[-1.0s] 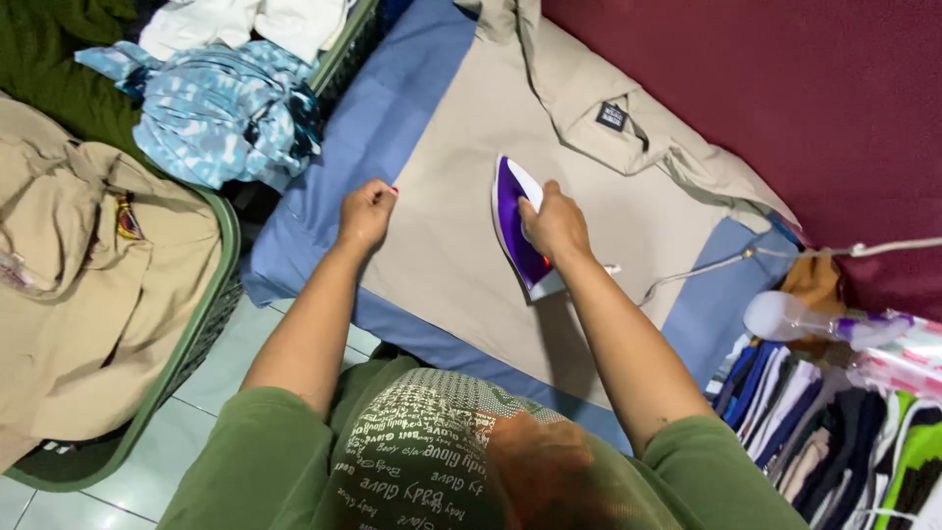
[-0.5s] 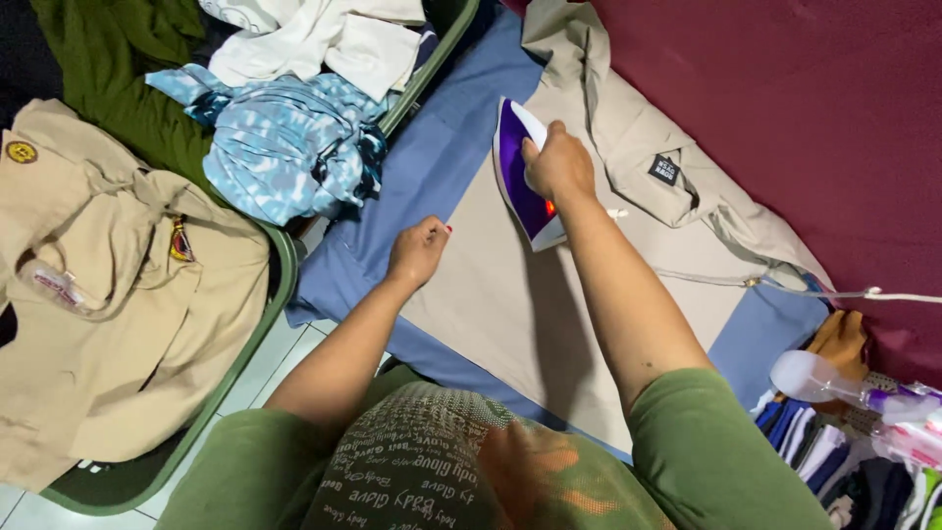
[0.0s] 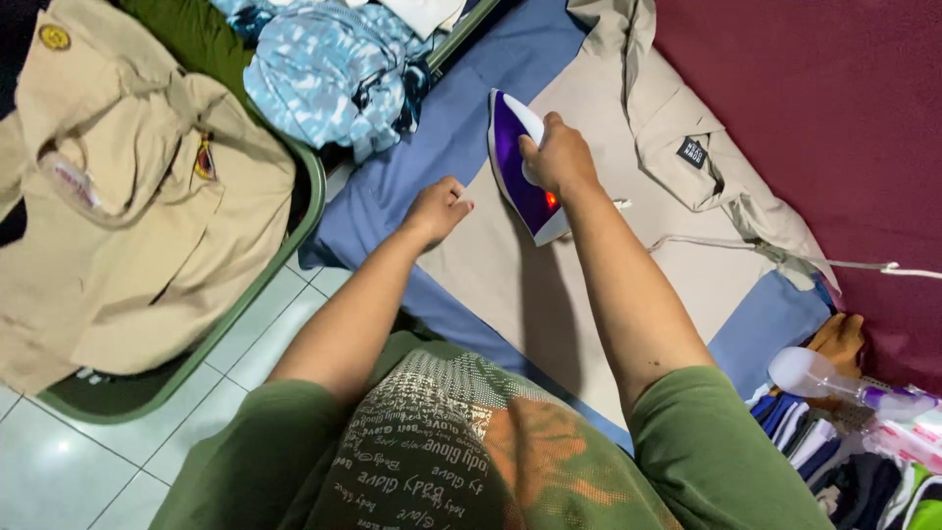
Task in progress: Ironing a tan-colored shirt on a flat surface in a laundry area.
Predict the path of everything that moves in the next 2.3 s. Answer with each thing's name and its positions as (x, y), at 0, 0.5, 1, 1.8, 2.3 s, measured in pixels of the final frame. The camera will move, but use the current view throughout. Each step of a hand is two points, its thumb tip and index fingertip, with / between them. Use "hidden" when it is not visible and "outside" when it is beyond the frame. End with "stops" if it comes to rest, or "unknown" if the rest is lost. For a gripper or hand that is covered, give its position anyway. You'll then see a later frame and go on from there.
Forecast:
purple and white iron: (523, 165) (462, 224) (429, 242) (638, 408) (559, 360)
left hand: (471, 205)/(460, 198) (412, 226)/(400, 212) (373, 214)/(362, 205) (459, 223)/(433, 182) (432, 225)/(419, 220)
right hand: (523, 142)/(546, 130) (458, 206)/(478, 190) (424, 232)/(442, 209) (645, 418)/(665, 401) (564, 366)/(581, 346)

